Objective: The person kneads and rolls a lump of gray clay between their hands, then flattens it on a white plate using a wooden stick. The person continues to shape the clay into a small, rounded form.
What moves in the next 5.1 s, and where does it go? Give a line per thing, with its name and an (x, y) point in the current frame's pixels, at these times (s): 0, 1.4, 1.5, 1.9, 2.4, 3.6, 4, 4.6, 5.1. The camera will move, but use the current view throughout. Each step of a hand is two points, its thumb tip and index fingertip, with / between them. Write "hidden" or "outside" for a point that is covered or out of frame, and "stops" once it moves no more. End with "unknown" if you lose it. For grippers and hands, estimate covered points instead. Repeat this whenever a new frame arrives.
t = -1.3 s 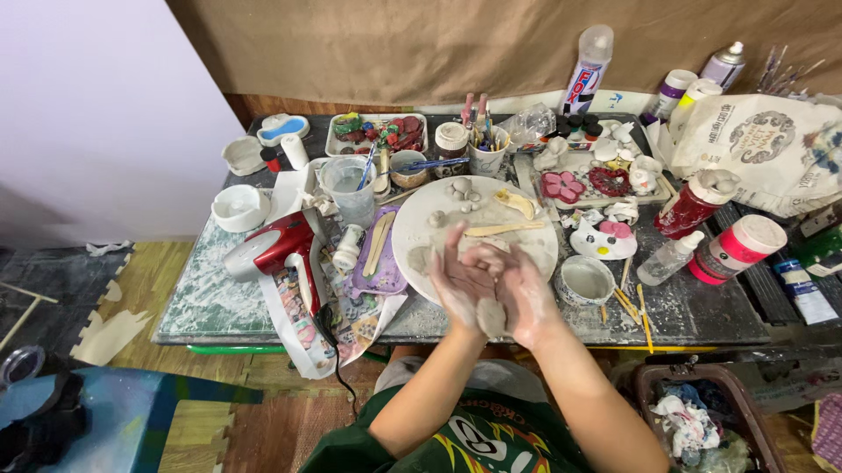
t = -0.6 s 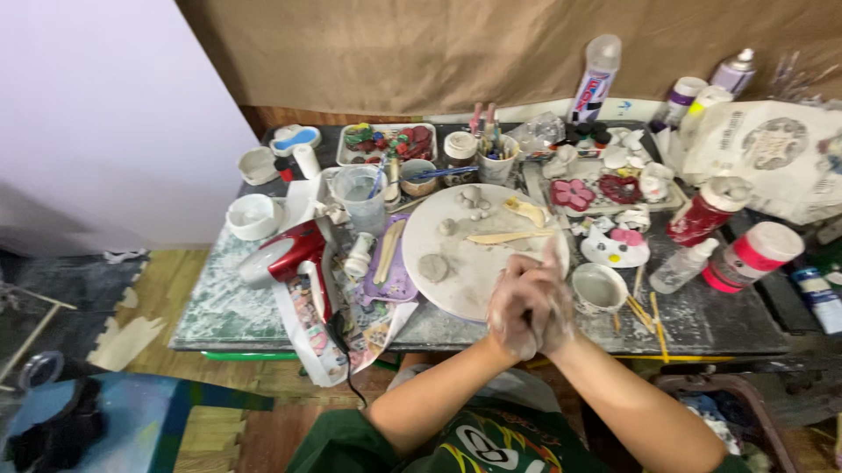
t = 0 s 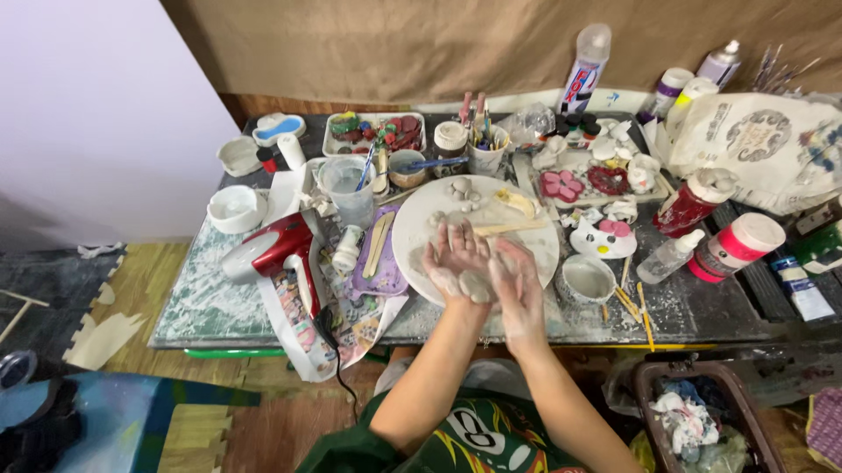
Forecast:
gray clay lump: (475, 285) (503, 267) (503, 269) (503, 267) (495, 275) (499, 277) (527, 276) (466, 277) (477, 290)
left hand: (427, 245)/(443, 226) (492, 274)/(497, 258) (490, 276)/(495, 261) (488, 279)/(494, 260) (493, 282)/(489, 268) (505, 294)/(494, 263) (518, 296)/(518, 254) (471, 294)/(468, 249) (472, 299)/(471, 265)
right hand: (493, 278)/(496, 251) (515, 281)/(518, 266) (514, 282)/(517, 268) (512, 284)/(515, 270) (510, 289)/(509, 250) (505, 308)/(520, 262) (520, 303)/(547, 253) (464, 305)/(500, 261) (477, 309)/(486, 272)

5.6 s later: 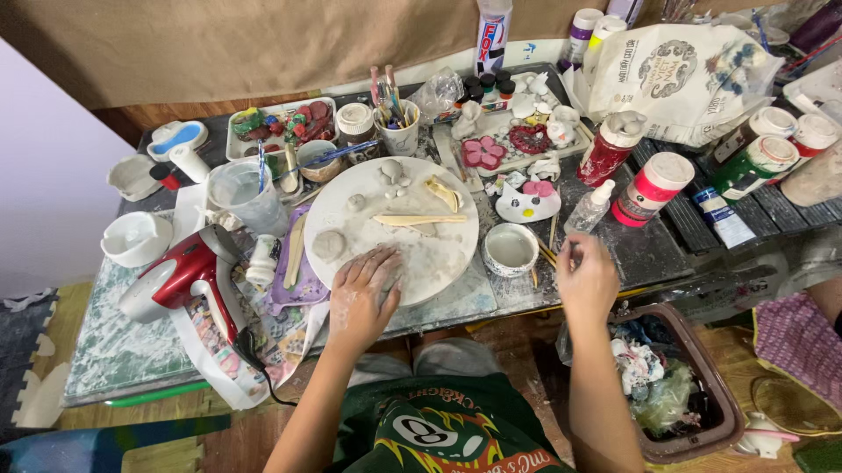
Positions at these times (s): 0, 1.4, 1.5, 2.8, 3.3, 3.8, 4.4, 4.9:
gray clay lump: (393, 275) (410, 270) (412, 270) (425, 270) (436, 271) (438, 268) (442, 270) (446, 271)
wooden rolling stick: (553, 234) (580, 230) (578, 224) (385, 279) (395, 277) (403, 282) (408, 288) (412, 286)
left hand: (398, 286)/(397, 257) (413, 292)/(408, 251) (420, 292)/(404, 244) (430, 309)/(410, 258) (441, 315)/(424, 259) (444, 317)/(424, 260) (441, 322)/(425, 267) (452, 309)/(427, 262)
right hand: (565, 245)/(573, 239) (587, 233)/(591, 227) (601, 242)/(599, 242) (437, 297)/(433, 253) (452, 300)/(440, 256) (457, 308)/(445, 261) (465, 288)/(455, 250) (467, 291)/(459, 248)

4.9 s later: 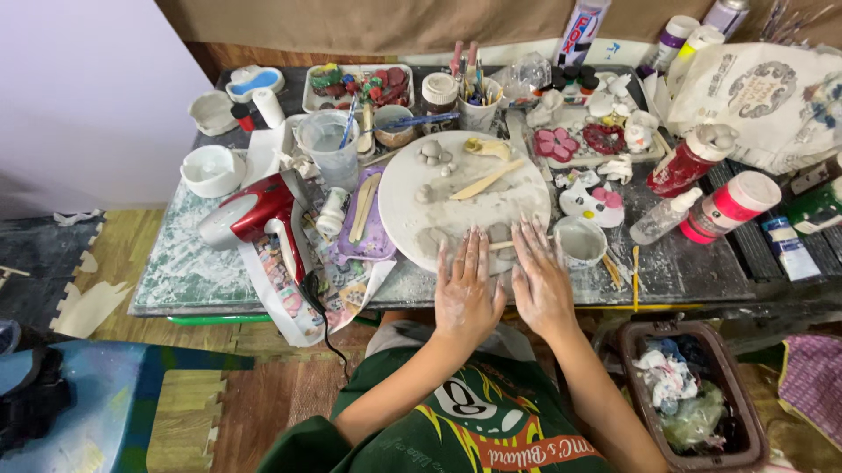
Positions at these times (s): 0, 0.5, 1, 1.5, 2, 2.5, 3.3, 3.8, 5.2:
gray clay lump: (500, 247) (501, 245) (507, 238) (510, 237) (508, 241) (507, 238) (507, 233) (486, 249) (481, 249)
wooden rolling stick: (501, 246) (503, 246) (510, 245) (514, 244) (511, 252) (511, 254) (509, 234) (487, 251) (482, 242)
left hand: (501, 285)/(482, 237) (503, 286)/(483, 237) (503, 295)/(490, 239) (502, 290)/(492, 238) (500, 289)/(491, 242) (501, 298)/(490, 249) (507, 269)/(489, 221) (465, 278)/(461, 239) (463, 240)/(452, 216)
right hand: (518, 269)/(517, 226) (517, 281)/(520, 233) (523, 289)/(528, 237) (528, 286)/(533, 241) (513, 290)/(529, 249) (515, 292)/(529, 252) (522, 253)/(525, 215) (501, 274)/(507, 235) (500, 235)/(509, 214)

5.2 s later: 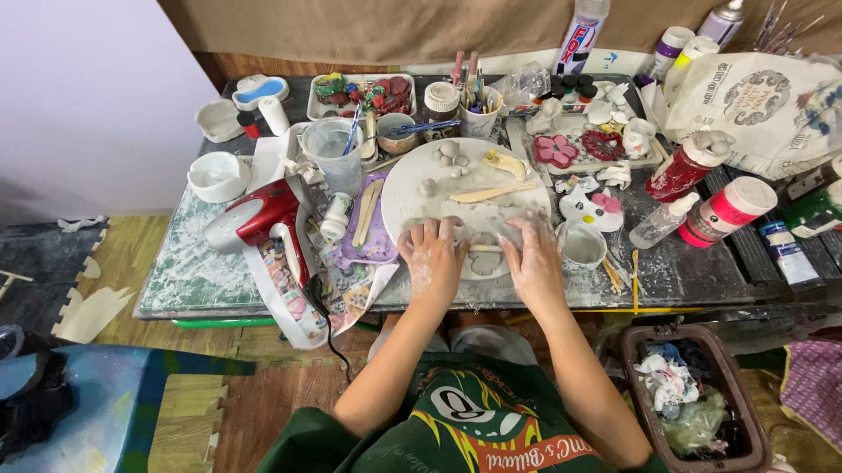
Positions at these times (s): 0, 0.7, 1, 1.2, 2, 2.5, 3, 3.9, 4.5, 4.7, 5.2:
gray clay lump: (484, 255) (475, 256) (464, 254) (465, 254) (482, 255) (484, 256) (475, 252) stops
wooden rolling stick: (485, 248) (476, 250) (468, 252) (471, 252) (483, 240) (508, 240) (508, 233) (503, 228) (496, 238) stops
left hand: (467, 246)/(456, 223) (453, 233)/(449, 202) (444, 251)/(446, 225) (446, 268)/(443, 234) (478, 273)/(467, 242) (482, 278)/(466, 241) (489, 287)/(470, 245) (503, 293)/(463, 245) (497, 297)/(462, 244) (500, 298)/(457, 244) (507, 299)/(457, 245)
right hand: (503, 241)/(512, 221) (497, 256)/(500, 227) (479, 267)/(490, 230) (479, 268)/(490, 226) (489, 263)/(489, 221) (483, 270)/(486, 223) (479, 253)/(484, 215) (467, 244)/(473, 200) (480, 259)/(481, 214) (469, 239)/(469, 200) (482, 257)/(479, 221)

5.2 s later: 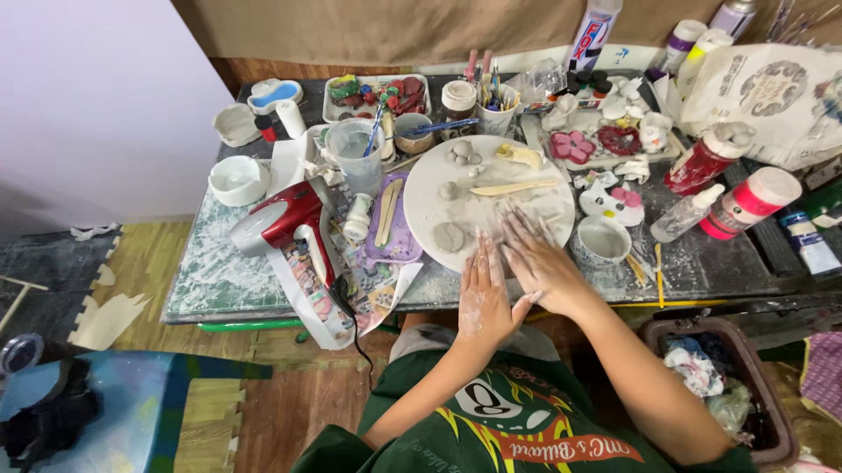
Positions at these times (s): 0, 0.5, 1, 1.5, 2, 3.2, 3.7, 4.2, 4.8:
wooden rolling stick: (526, 231) (528, 230) (526, 232) (523, 231) (524, 229) hidden (528, 239) (541, 235) (515, 250)
left hand: (538, 294)/(487, 241) (539, 295)/(483, 239) (536, 299)/(481, 240) (534, 294)/(479, 239) (532, 293)/(479, 239) (526, 295)/(483, 240) (504, 280)/(480, 236) (506, 281)/(502, 241) (494, 269)/(486, 230)
right hand: (510, 252)/(506, 217) (506, 268)/(507, 222) (504, 269)/(507, 222) (497, 269)/(501, 219) (497, 265)/(501, 219) (509, 247)/(496, 218) (534, 283)/(515, 242) (531, 275)/(517, 246) (542, 271)/(532, 246)

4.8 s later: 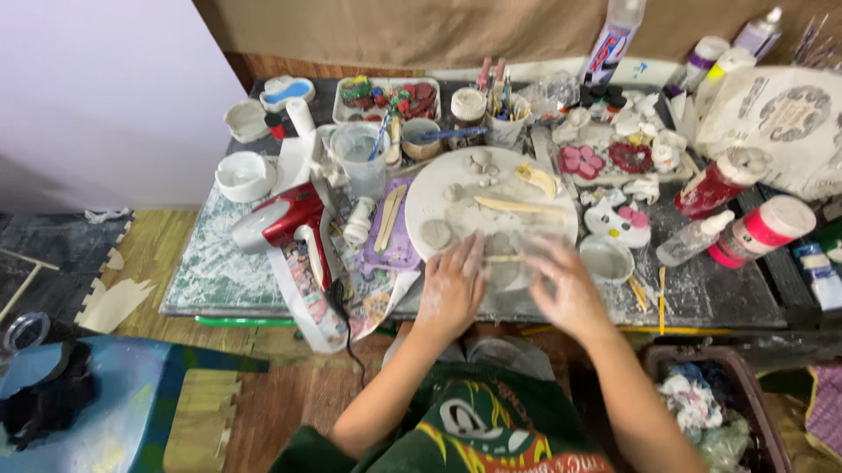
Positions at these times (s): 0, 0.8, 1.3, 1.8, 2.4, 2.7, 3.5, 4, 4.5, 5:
gray clay lump: (501, 258) (488, 253) (498, 250) (489, 231) (505, 240) (505, 245) (512, 246) stops
wooden rolling stick: (505, 259) (491, 261) (537, 251) hidden hidden hidden hidden (533, 273) stops
left hand: (483, 277)/(477, 237) (472, 281)/(466, 241) (496, 288)/(486, 246) (457, 233)/(450, 201) (457, 228)/(430, 197) (463, 231)/(435, 202) (461, 231)/(435, 203) (458, 228)/(434, 201) (457, 228)/(434, 200) (479, 247)/(472, 210)
right hand: (531, 281)/(523, 256) (492, 313)/(502, 267) (511, 246)/(509, 207) (488, 224)/(494, 181) (505, 245)/(519, 207) (505, 242)/(519, 208) (522, 257)/(530, 222) (545, 277)/(536, 246) (547, 284)/(537, 254) (557, 276)/(542, 257)

